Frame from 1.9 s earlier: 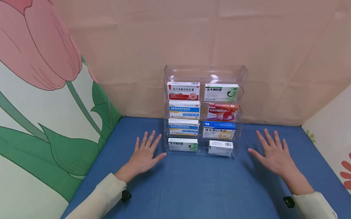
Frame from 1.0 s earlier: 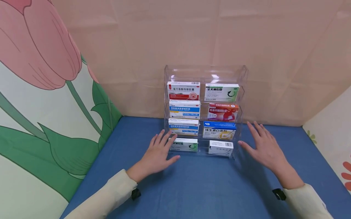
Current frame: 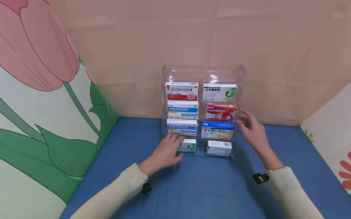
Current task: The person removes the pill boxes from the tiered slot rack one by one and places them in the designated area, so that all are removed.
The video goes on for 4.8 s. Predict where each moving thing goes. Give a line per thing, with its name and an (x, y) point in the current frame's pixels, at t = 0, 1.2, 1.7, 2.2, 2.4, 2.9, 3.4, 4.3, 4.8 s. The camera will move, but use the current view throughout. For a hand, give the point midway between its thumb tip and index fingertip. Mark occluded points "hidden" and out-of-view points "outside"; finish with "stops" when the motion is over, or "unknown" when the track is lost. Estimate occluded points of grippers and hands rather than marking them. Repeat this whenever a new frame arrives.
white and green pill box: (183, 145) (184, 146) (180, 143) (174, 146) (169, 147) (155, 152) (144, 153) (144, 150) (145, 148)
left hand: (181, 146) (180, 144) (175, 142) (169, 144) (165, 145) (152, 147) (141, 148) (142, 144) (143, 141)

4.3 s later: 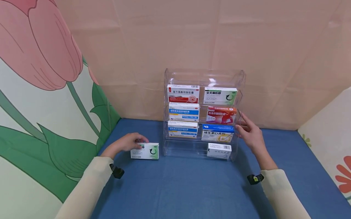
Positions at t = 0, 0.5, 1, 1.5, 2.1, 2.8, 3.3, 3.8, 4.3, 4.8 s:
left hand: (143, 145) (143, 143) (143, 141) (153, 142) (174, 144) (200, 145) (208, 146) (212, 148) stops

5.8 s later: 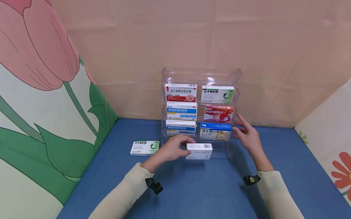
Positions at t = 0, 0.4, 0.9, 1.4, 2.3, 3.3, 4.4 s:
small white pill box: (199, 151) (187, 155) (169, 157) (151, 155) (131, 156) (117, 154) (120, 147)
left hand: (191, 148) (179, 152) (161, 152) (143, 151) (124, 151) (110, 147) (112, 139)

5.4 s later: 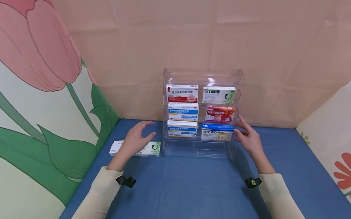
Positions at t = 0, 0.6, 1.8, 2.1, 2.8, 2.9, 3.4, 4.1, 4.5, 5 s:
blue, white and yellow vitamin D box: (217, 132) (217, 132) (217, 132) (217, 132) (217, 133) (217, 133) (221, 126) (210, 135) (199, 141) (185, 148)
left hand: (152, 128) (178, 132) (209, 130) (212, 130) (211, 129) (211, 129) (213, 124) (201, 132) (191, 137) (177, 143)

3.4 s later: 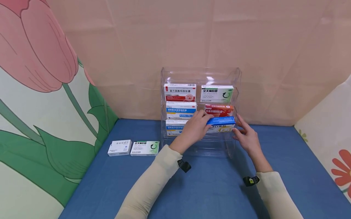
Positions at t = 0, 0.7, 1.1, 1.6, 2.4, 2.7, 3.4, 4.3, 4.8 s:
blue, white and yellow vitamin D box: (219, 125) (208, 134) (197, 141) (182, 148) (158, 158) (151, 162) (139, 174) (137, 171) (138, 170)
left hand: (211, 122) (199, 131) (189, 136) (176, 142) (154, 150) (146, 154) (137, 162) (135, 161) (136, 152)

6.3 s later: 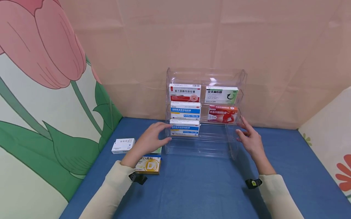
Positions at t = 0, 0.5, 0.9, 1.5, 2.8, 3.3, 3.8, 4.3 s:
left hand: (170, 133) (178, 129) (183, 126) (184, 126) (181, 126) (183, 124) (180, 120) (176, 123)

